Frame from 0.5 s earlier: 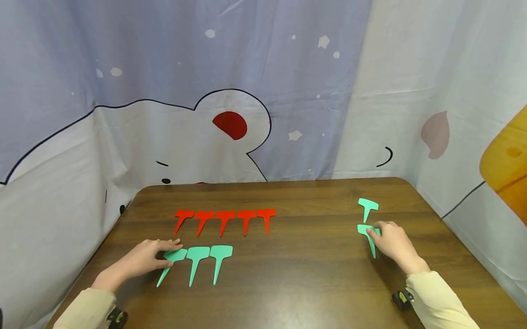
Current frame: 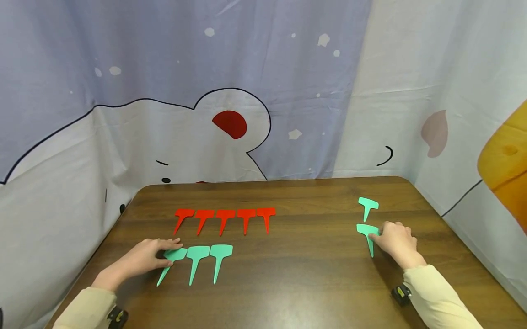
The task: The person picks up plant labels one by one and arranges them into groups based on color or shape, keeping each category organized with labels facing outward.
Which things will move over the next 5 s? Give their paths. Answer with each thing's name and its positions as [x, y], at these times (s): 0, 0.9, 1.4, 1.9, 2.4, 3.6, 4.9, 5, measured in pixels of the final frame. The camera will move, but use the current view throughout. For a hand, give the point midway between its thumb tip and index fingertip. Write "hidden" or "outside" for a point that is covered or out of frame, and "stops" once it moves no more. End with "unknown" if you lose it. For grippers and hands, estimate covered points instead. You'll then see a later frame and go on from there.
green T-shaped plant label: [368, 233] [367, 233] [365, 232] [364, 227] [362, 225] [331, 223] [298, 230] [295, 230]
right hand: [373, 238] [369, 235] [369, 236] [364, 235] [360, 232] [330, 228] [297, 234] [295, 235]

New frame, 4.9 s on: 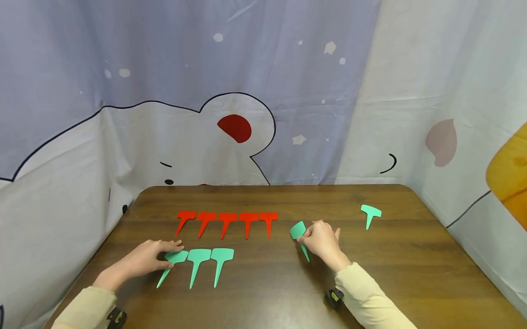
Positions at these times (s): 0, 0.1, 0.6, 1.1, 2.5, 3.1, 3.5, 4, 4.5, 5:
green T-shaped plant label: [300, 235] [297, 236] [281, 241] [266, 247] [248, 252] [245, 254] stops
right hand: [299, 240] [296, 241] [282, 246] [268, 253] [254, 256] [249, 258] [249, 258] [254, 248] [282, 228] [312, 217]

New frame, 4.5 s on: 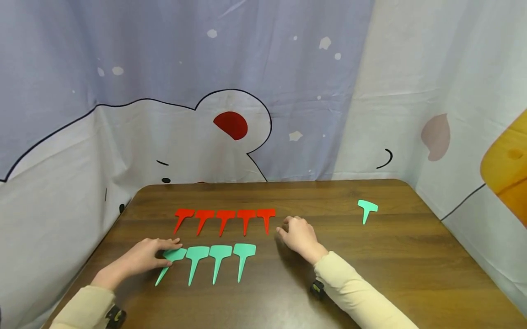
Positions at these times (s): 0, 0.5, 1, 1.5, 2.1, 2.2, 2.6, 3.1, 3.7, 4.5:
right hand: [280, 225] [310, 213] [336, 211] [357, 211] [365, 214] [367, 214] [372, 213] [377, 211] [376, 216] [372, 215]

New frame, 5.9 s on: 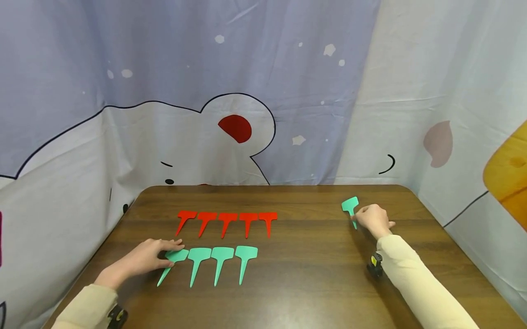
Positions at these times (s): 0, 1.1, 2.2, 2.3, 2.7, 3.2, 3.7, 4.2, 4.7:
green T-shaped plant label: [351, 207] [321, 214] [301, 231] [298, 232] [286, 240] [279, 245] [274, 249] [271, 252] hidden
right hand: [352, 219] [325, 225] [307, 241] [304, 243] [293, 250] [287, 257] [282, 262] [277, 264] unknown

